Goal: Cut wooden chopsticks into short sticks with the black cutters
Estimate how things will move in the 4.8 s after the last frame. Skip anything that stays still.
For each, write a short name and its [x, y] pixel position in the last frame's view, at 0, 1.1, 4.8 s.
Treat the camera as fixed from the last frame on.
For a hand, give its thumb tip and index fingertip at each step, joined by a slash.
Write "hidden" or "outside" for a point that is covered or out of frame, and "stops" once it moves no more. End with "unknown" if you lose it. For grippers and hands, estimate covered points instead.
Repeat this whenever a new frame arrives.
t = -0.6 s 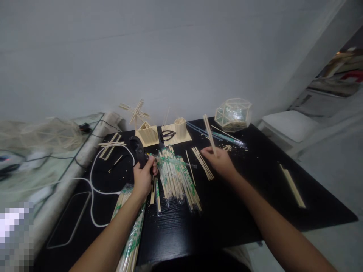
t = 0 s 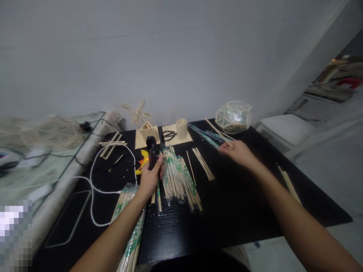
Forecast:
black cutters: [152, 152] [160, 155] [165, 158]
left hand: [163, 158]/[164, 158] [167, 161]/[168, 165] [173, 165]/[172, 172]
right hand: [218, 150]/[221, 153] [189, 175]/[194, 183] unknown

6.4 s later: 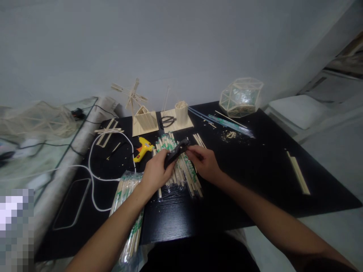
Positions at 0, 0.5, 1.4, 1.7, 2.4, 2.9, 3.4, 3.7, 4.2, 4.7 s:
wooden chopstick: [194, 154] [194, 155] [191, 155] [193, 154] [202, 159] [250, 101] [202, 167] [203, 169] [205, 170] [206, 171]
left hand: [174, 159]/[171, 157] [176, 160]/[170, 162] [171, 158]/[168, 159] [170, 159]/[166, 159] [169, 163]/[166, 161] [171, 161]/[167, 160] [169, 158]/[167, 150] [170, 162]/[170, 155] [170, 163]/[169, 159] [171, 164]/[168, 160]
right hand: [187, 152]/[183, 152] [187, 152]/[183, 152] [188, 151]/[182, 153] [188, 152]/[185, 151] [183, 157]/[184, 158] [244, 95]/[239, 97] [189, 152]/[184, 150] [189, 153]/[190, 157] [190, 153]/[193, 163] [189, 153]/[192, 164]

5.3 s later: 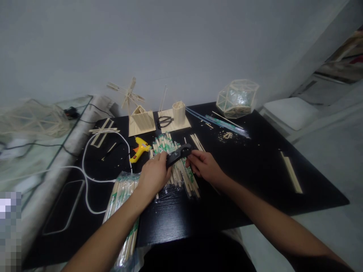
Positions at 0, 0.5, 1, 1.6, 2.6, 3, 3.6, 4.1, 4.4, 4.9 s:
black cutters: [179, 154] [170, 152] [155, 143] [142, 140] [188, 140] [187, 140] [182, 134] [186, 136] [187, 140] [186, 140]
wooden chopstick: [204, 172] [200, 170] [184, 150] [197, 147] [194, 157] [194, 158] [194, 155] stops
left hand: [168, 164]/[166, 160] [172, 159]/[169, 164] [166, 152]/[168, 155] [159, 146]/[157, 152] [194, 149]/[190, 147] [195, 149]/[192, 147] [197, 148]/[192, 144] [195, 148]/[191, 147] [197, 151]/[192, 149] [172, 151]/[175, 137]
right hand: [188, 155]/[188, 165] [187, 157]/[181, 152] [197, 140]/[202, 145] [192, 154]/[190, 145] [190, 160]/[189, 159] [192, 159]/[193, 164] [192, 164]/[190, 166] [192, 165]/[191, 168] [191, 158]/[190, 159] [189, 157]/[187, 158]

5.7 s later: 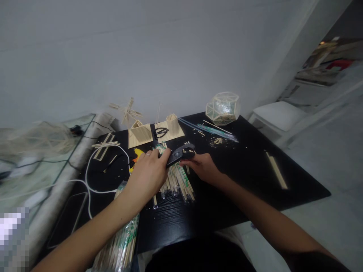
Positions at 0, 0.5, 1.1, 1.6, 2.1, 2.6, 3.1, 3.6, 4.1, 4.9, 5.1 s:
black cutters: [180, 153] [179, 155] [167, 157] [173, 165] [171, 164] [172, 164] [173, 167] [174, 168] [175, 170] [176, 168] [171, 170]
wooden chopstick: [187, 162] [186, 162] [194, 169] [188, 179] [178, 172] [177, 174] [182, 183] [185, 188] [183, 190] [189, 196] [191, 191]
left hand: [164, 164]/[167, 152] [155, 164]/[163, 159] [165, 162]/[163, 161] [173, 168]/[167, 177] [172, 166]/[166, 175] [172, 168]/[166, 175] [172, 172]/[169, 175] [172, 173]/[167, 179] [175, 171]/[169, 181] [174, 171]/[166, 185] [172, 169]/[164, 183]
right hand: [182, 163]/[180, 164] [182, 163]/[181, 166] [184, 160]/[185, 160] [184, 157]/[185, 164] [177, 164]/[181, 174] [178, 165]/[179, 172] [180, 170]/[182, 177] [181, 171]/[183, 177] [181, 175]/[181, 157] [182, 176]/[178, 163] [185, 172]/[180, 156]

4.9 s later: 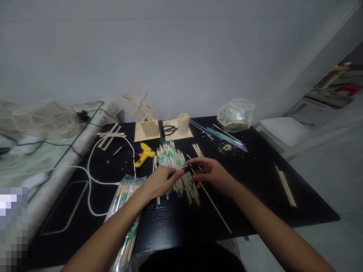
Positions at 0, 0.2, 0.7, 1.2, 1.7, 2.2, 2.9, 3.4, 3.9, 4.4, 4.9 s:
black cutters: [184, 169] [180, 170] [179, 165] [178, 163] [174, 154] [173, 153] [171, 151] [158, 147] [157, 147] [159, 149] [176, 159]
wooden chopstick: [212, 202] [214, 197] [231, 153] [232, 145] [203, 175] [199, 155] stops
wooden chopstick: hidden hidden hidden hidden hidden hidden [190, 176] [191, 182] [190, 185] [196, 184] [195, 168]
left hand: [183, 172]/[172, 184] [182, 169]/[171, 182] [179, 166]/[168, 179] [179, 164]/[169, 177] [172, 158]/[166, 173] [170, 157]/[165, 172] [169, 156]/[166, 171] [169, 155]/[166, 157] [169, 156]/[165, 158] [172, 158]/[168, 160] [173, 165]/[173, 162]
right hand: [193, 178]/[189, 164] [196, 174]/[191, 157] [224, 138]/[228, 130] [227, 130]/[232, 124] [192, 156]/[193, 151] [195, 150]/[192, 149] [187, 168]/[183, 161] [184, 177]/[181, 171] [185, 181]/[180, 175] [183, 177]/[179, 172] [190, 166]/[184, 159]

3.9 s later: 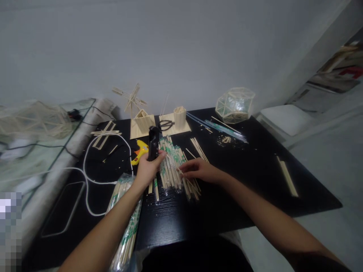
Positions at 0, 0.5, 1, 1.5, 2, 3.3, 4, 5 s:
black cutters: [153, 144] [155, 146] [173, 155] [177, 157] [177, 158] [176, 158] [171, 156] [181, 162]
wooden chopstick: [189, 181] [195, 180] [193, 163] [194, 162] [194, 161] [194, 161] [191, 160] [209, 163]
left hand: [166, 153]/[162, 154] [168, 154]/[165, 156] [171, 162]/[171, 158] [172, 165]/[173, 158] [174, 164]/[174, 161] [169, 167]/[167, 168] [166, 163]/[162, 165] [169, 171]/[166, 169]
right hand: [183, 177]/[178, 171] [181, 173]/[177, 168] [187, 161]/[181, 155] [189, 160]/[184, 158] [189, 160]/[183, 157] [188, 159]/[184, 159] [190, 158]/[183, 158] [191, 164]/[192, 164]

